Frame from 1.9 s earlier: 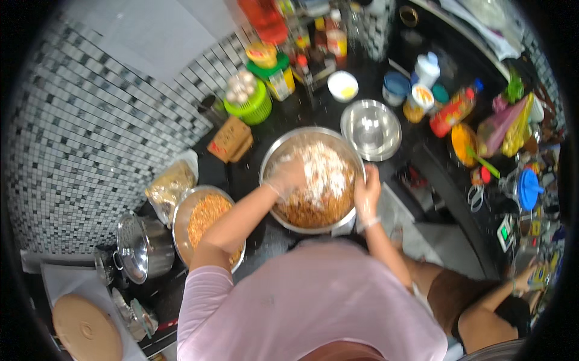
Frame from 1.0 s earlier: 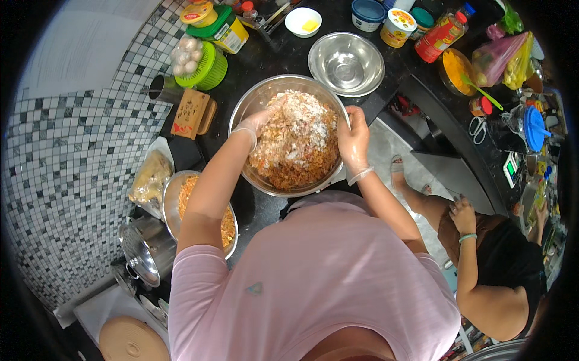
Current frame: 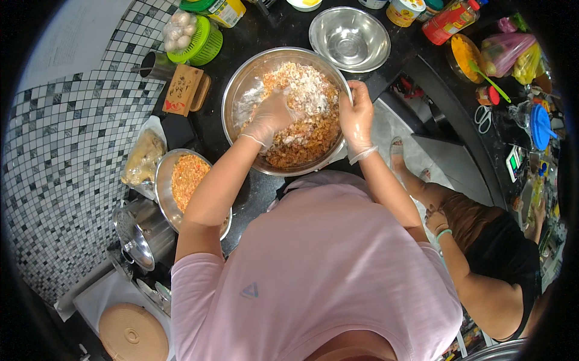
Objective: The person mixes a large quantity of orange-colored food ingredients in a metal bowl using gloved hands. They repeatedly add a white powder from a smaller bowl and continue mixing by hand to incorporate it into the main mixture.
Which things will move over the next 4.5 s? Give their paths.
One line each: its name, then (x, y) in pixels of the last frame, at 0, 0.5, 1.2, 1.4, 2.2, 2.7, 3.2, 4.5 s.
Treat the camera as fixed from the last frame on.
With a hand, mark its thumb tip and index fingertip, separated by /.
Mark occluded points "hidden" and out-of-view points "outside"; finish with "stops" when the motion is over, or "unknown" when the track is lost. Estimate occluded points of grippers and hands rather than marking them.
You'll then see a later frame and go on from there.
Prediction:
left hand: (303, 115)/(287, 87) (288, 116)/(276, 95) (291, 81)/(296, 93) (292, 93)/(295, 94) (294, 132)/(294, 95) (268, 153)/(263, 98) (264, 122)/(260, 98) (271, 78)/(290, 85)

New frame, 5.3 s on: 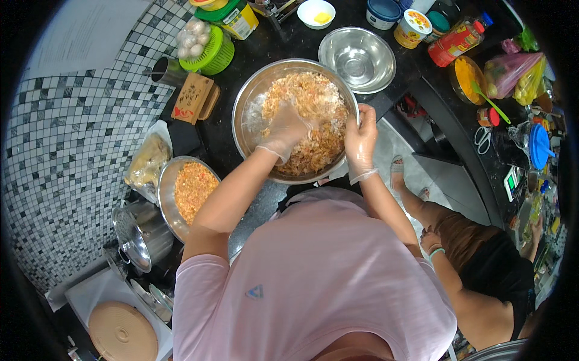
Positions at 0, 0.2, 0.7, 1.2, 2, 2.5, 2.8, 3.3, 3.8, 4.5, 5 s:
orange food mixture with white powder: (307, 122) (307, 123) (306, 129) (304, 127) (293, 119) (293, 116) (289, 116) (300, 121) (293, 120) (294, 122) (291, 128)
left hand: (319, 120)/(298, 96) (300, 118)/(282, 96) (329, 120)/(328, 88) (308, 130)/(304, 102) (322, 119)/(330, 104) (306, 150)/(313, 114) (319, 134)/(329, 113) (299, 133)/(308, 99) (272, 95)/(262, 87) (291, 90)/(291, 81) (293, 99)/(297, 92)
right hand: (352, 116)/(355, 108) (352, 115)/(355, 106) (352, 112)/(355, 104) (350, 112)/(352, 105) (349, 108)/(349, 101) (348, 108)/(348, 101) (349, 110)/(349, 102) (346, 107)/(348, 100) (313, 107)/(333, 91) (293, 103)/(301, 88) (310, 117)/(318, 88)

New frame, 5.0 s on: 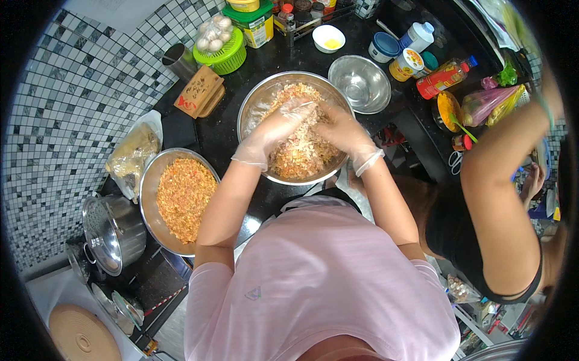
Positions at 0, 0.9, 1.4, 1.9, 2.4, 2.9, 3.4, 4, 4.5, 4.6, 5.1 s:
left hand: (311, 107)/(309, 104) (291, 101)/(293, 112) (292, 136)/(284, 112) (276, 151)/(274, 118) (291, 137)/(284, 111) (273, 162)/(262, 137) (273, 140)/(267, 133) (298, 141)/(270, 127) (292, 129)/(265, 118) (286, 130)/(267, 122) (281, 126)/(267, 116)
right hand: (317, 128)/(325, 104) (303, 114)/(304, 116) (311, 143)/(309, 115) (315, 139)/(311, 118) (305, 137)/(303, 121) (320, 150)/(318, 128) (312, 136)/(312, 115) (321, 152)/(322, 127) (311, 139)/(313, 121) (309, 139)/(309, 120) (297, 125)/(311, 112)

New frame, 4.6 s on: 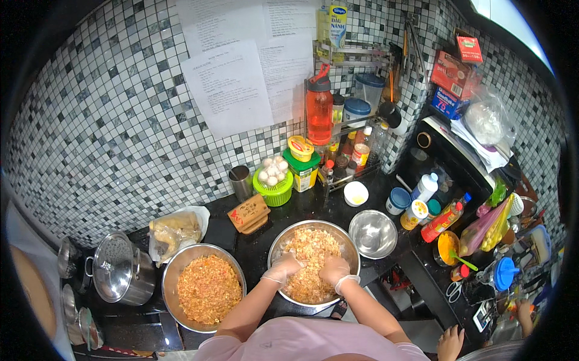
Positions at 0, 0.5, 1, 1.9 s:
left hand: (308, 263)/(294, 254) (305, 259)/(295, 249) (314, 244)/(310, 249) (300, 252)/(292, 250)
right hand: (325, 274)/(328, 260) (318, 261)/(331, 253) (317, 252)/(316, 256) (318, 252)/(336, 252)

